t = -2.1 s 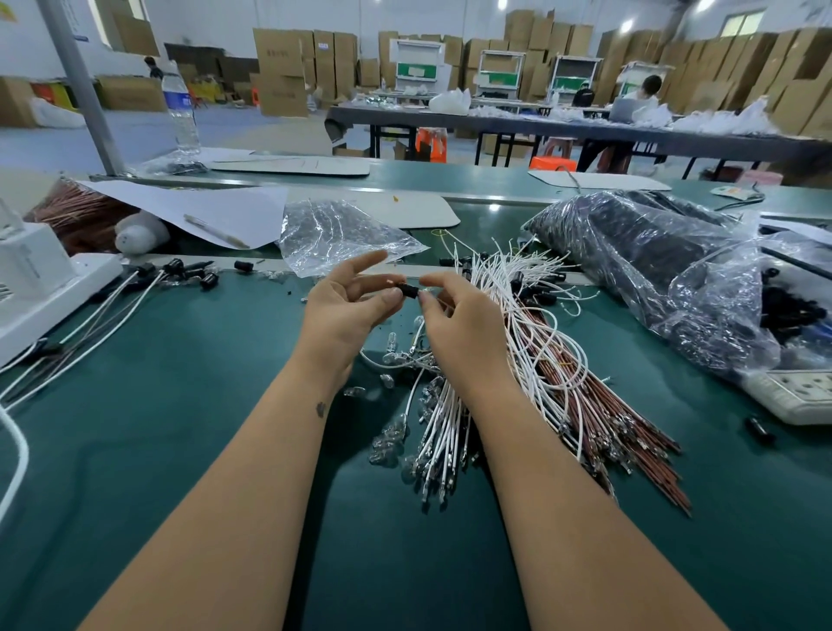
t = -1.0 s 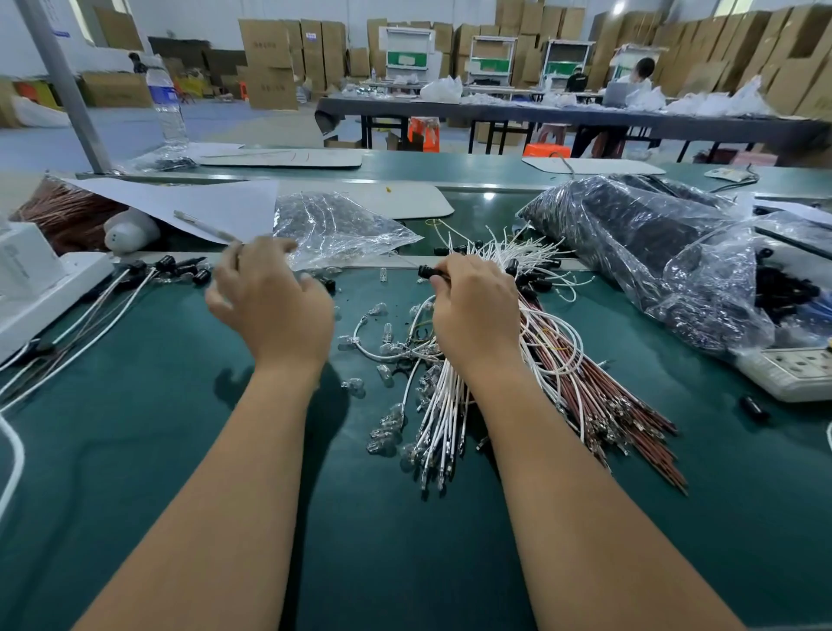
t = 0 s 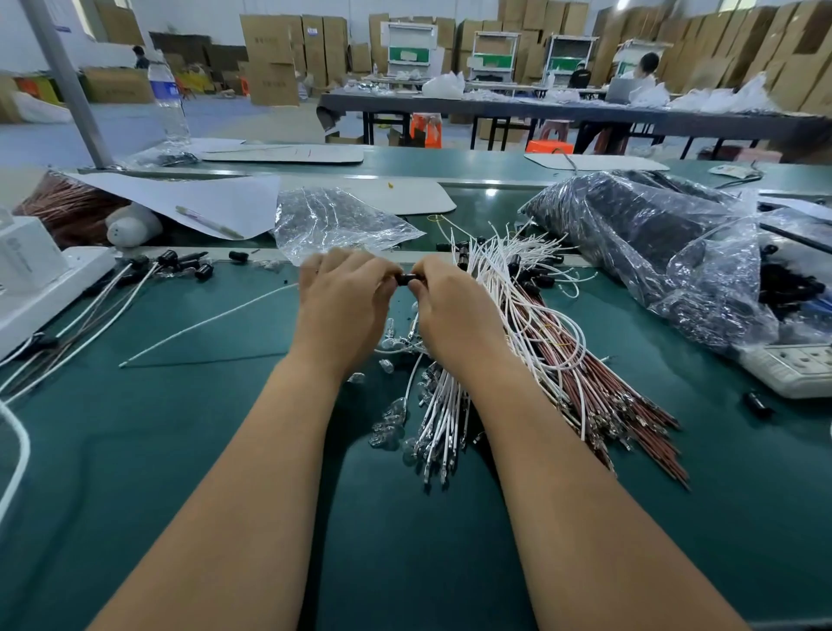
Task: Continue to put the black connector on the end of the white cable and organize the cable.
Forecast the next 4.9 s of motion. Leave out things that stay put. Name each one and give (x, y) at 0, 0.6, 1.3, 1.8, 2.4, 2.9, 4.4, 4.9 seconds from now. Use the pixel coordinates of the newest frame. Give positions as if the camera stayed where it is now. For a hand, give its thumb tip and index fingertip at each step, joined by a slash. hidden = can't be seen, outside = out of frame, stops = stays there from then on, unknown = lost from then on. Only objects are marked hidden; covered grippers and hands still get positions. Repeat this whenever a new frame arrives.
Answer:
black connector: (404, 278) (402, 291) (403, 278) (385, 275) (394, 281) (391, 273) (420, 272) (443, 276)
white cable: (234, 310) (224, 348) (227, 348) (225, 346) (226, 349) (225, 338) (232, 351) (267, 349)
left hand: (385, 272)/(392, 264) (366, 286)/(390, 283) (387, 278)/(393, 281) (370, 276)/(376, 280) (380, 281)/(386, 282) (376, 272)/(380, 269) (409, 275)/(421, 268) (437, 272)/(437, 276)
right hand: (415, 275)/(416, 279) (415, 284)/(414, 289) (410, 284)/(410, 285) (426, 284)/(423, 279) (433, 270)/(428, 267) (429, 268)/(428, 267) (426, 263)/(423, 266) (600, 284)/(571, 272)

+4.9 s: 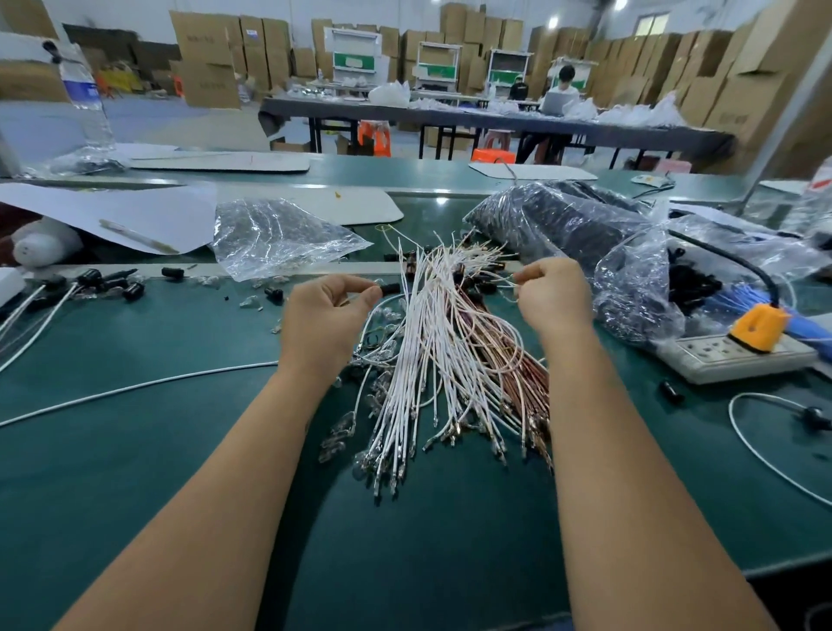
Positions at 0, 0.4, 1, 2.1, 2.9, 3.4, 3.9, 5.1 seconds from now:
black connector: (389, 289) (389, 289) (323, 273) (330, 290) (347, 293) (351, 290) (376, 283) (340, 289)
white cable: (208, 372) (214, 368) (150, 378) (138, 392) (159, 385) (158, 383) (149, 365) (153, 354)
brown wire: hidden hidden (427, 178) (364, 292) (367, 289) (315, 292) (327, 288) (210, 355)
left hand: (383, 286)/(383, 289) (380, 285)/(382, 288) (312, 271)/(312, 268) (314, 287)/(319, 289) (332, 288)/(338, 289) (337, 288)/(341, 283) (293, 287)/(296, 287) (322, 294)/(328, 296)
right hand: (536, 290)/(510, 280) (483, 313)/(491, 324) (473, 233)/(465, 223) (388, 283)/(382, 298) (381, 280)/(371, 282) (369, 287)/(355, 288) (380, 283)/(375, 277) (363, 286)/(361, 292)

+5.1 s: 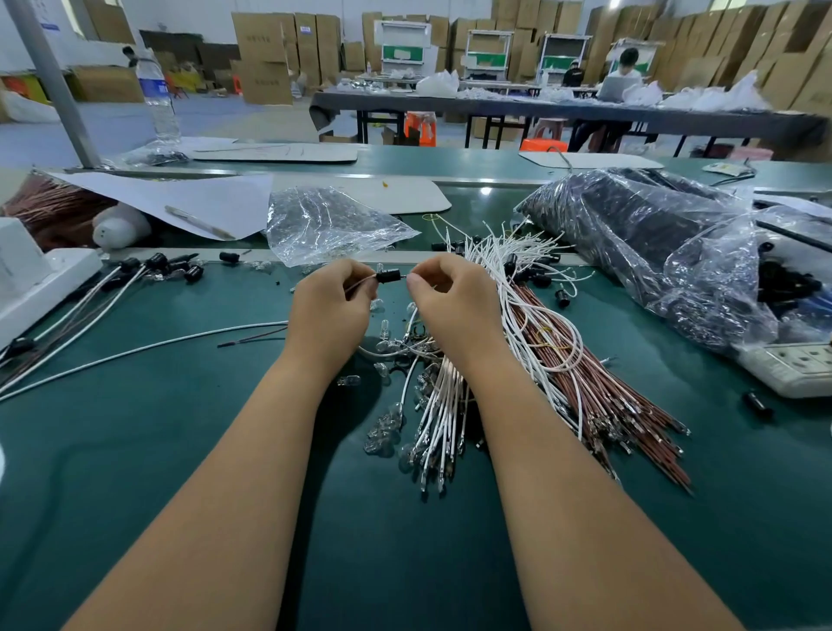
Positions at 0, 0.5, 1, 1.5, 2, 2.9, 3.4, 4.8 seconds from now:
black connector: (387, 276) (398, 279) (395, 279) (404, 286) (400, 276) (397, 279) (387, 265) (392, 285)
white cable: (208, 333) (212, 336) (215, 334) (216, 339) (211, 345) (208, 353) (205, 347) (205, 340)
brown wire: (260, 337) (264, 337) (263, 334) (264, 343) (263, 351) (254, 357) (245, 363) (258, 333)
left hand: (369, 280)/(375, 282) (384, 287)/(386, 287) (381, 284)/(385, 287) (391, 297)/(393, 299) (388, 285)/(392, 296) (395, 287)/(397, 290) (378, 275)/(384, 268) (375, 296)/(393, 308)
right hand: (411, 274)/(409, 279) (422, 275)/(415, 268) (421, 272)/(418, 278) (425, 279)/(422, 277) (421, 276)/(416, 273) (402, 274)/(405, 271) (378, 316)/(388, 316) (417, 266)/(410, 268)

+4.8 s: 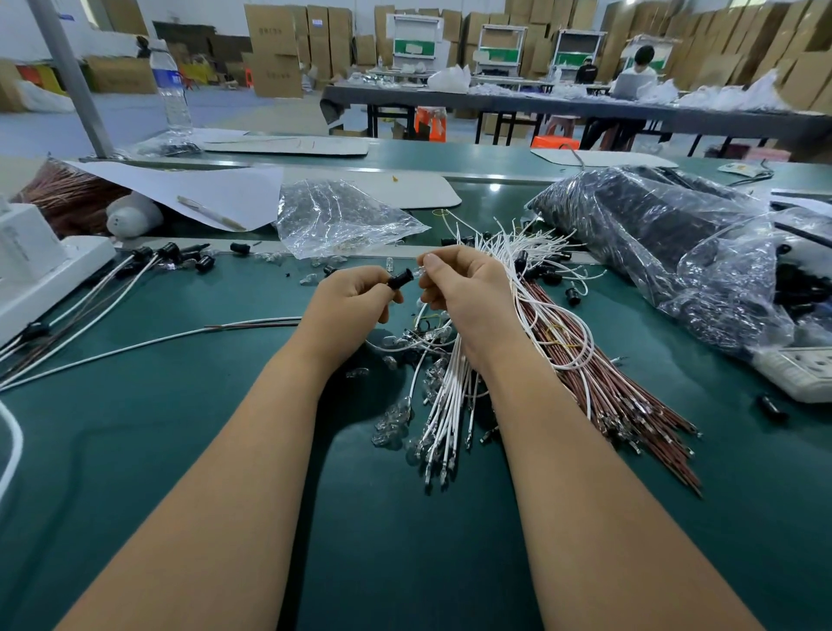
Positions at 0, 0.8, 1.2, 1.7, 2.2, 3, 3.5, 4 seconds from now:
right hand: (426, 260)/(419, 262) (431, 262)/(431, 266) (421, 276)/(425, 283) (425, 277)/(427, 282) (422, 282)/(426, 287) (432, 261)/(429, 266) (423, 268)/(424, 279) (418, 270)/(424, 287)

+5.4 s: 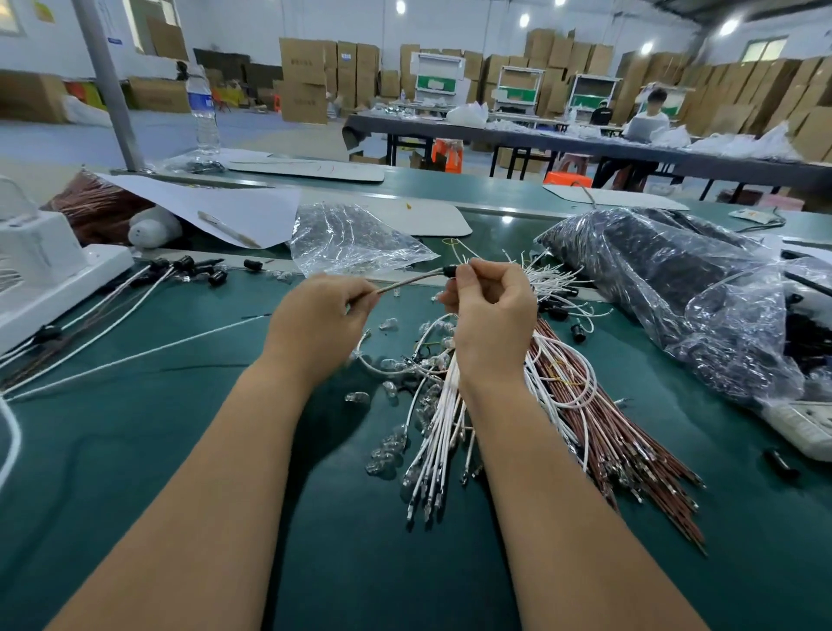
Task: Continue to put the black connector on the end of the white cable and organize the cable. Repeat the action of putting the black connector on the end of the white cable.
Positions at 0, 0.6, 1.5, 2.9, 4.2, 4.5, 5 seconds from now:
black connector: (451, 271) (209, 277) (239, 271) stops
white cable: (195, 337) (58, 398) (152, 356) stops
brown wire: (397, 285) (164, 354) (179, 344) stops
white cable: hidden hidden hidden hidden (414, 352) (463, 314) (426, 338)
left hand: (372, 292)/(376, 297) (300, 297)/(310, 267) (396, 294)/(409, 282) (400, 305)/(423, 303) (422, 336)/(435, 310) (331, 295)/(347, 268) (394, 314)/(380, 290)
right hand: (462, 269)/(465, 267) (487, 302)/(492, 293) (411, 293)/(398, 284) (546, 311)/(530, 290) (419, 274)/(414, 282) (485, 305)/(463, 282) (435, 275)/(427, 277)

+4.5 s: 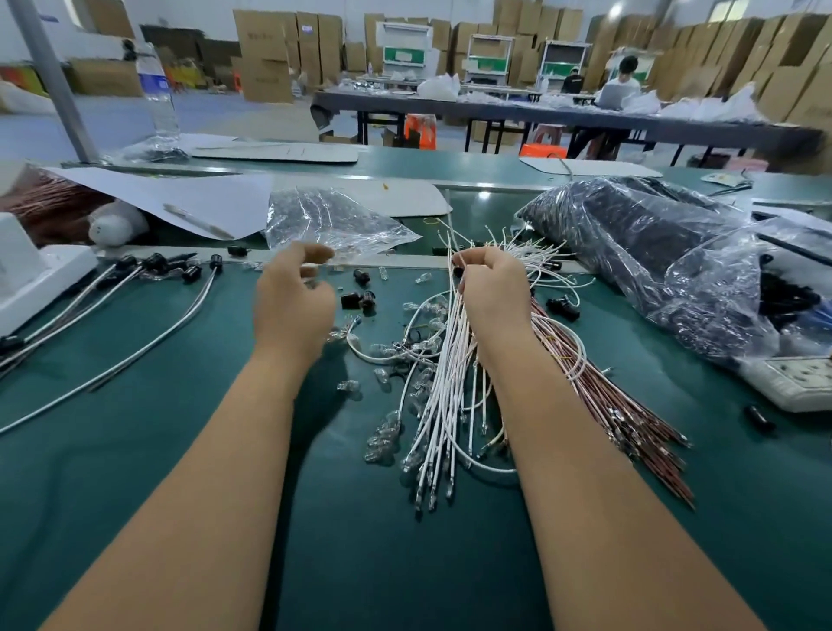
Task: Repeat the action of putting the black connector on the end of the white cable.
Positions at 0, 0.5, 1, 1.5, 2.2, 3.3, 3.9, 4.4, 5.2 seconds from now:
black connector: (361, 277) (361, 277) (370, 289) (395, 283) (393, 285) (411, 272) (401, 273) (402, 285) (406, 277)
white cable: (452, 293) (417, 320) (410, 285) (416, 277) (407, 285) (260, 344) (254, 323) (237, 317) (230, 365)
left hand: (316, 282)/(330, 253) (382, 297)/(366, 273) (363, 291)/(380, 275) (395, 290)/(389, 258) (384, 286)/(385, 274) (348, 264)/(360, 254) (386, 262)/(390, 260) (377, 279)/(381, 275) (392, 280)/(396, 278)
right hand: (474, 282)/(450, 260) (422, 255)/(414, 257) (441, 288)/(415, 273) (426, 269)/(419, 261) (417, 287)/(397, 260) (422, 275)/(419, 270) (410, 280)/(402, 274) (411, 284)/(403, 284) (423, 273)/(421, 277)

